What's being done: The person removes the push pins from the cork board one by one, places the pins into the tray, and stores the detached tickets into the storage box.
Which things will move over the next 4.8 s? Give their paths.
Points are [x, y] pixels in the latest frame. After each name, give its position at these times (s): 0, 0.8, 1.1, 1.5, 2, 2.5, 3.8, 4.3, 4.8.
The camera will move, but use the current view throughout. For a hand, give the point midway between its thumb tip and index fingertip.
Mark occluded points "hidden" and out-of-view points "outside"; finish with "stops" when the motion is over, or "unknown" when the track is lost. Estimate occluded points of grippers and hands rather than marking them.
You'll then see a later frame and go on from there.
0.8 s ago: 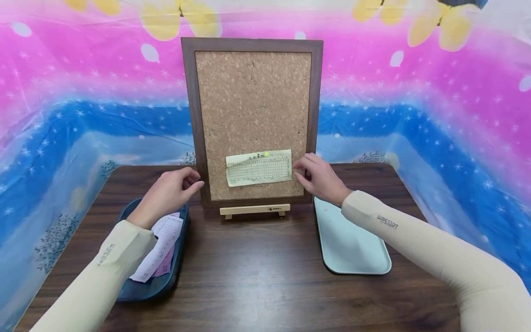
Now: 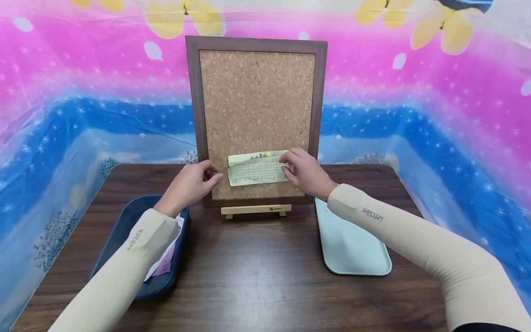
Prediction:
pale yellow paper ticket: [261, 169] [261, 169] [260, 168] [260, 167] [260, 168] [260, 168] [248, 165] [241, 171] [215, 177]
left hand: [218, 176] [229, 167] [229, 164] [228, 164] [228, 165] [228, 166] [215, 160] [207, 164] [183, 169]
right hand: [275, 166] [263, 157] [263, 156] [262, 156] [263, 157] [263, 159] [290, 164] [298, 168] [309, 176]

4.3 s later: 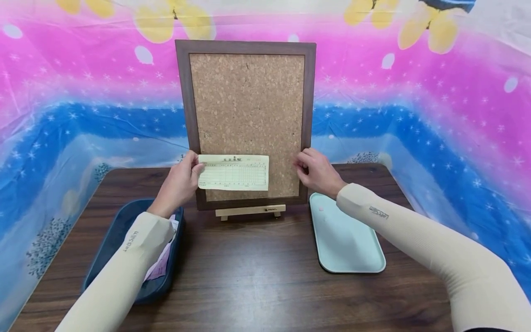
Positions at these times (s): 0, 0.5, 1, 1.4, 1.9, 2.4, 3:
pale yellow paper ticket: [234, 172] [208, 179] [188, 183] [165, 197] [136, 211] [131, 227] [134, 242]
left hand: [200, 166] [175, 171] [154, 176] [132, 190] [102, 206] [99, 218] [107, 239]
right hand: [291, 168] [302, 176] [308, 183] [314, 188] [313, 197] [313, 205] [313, 207]

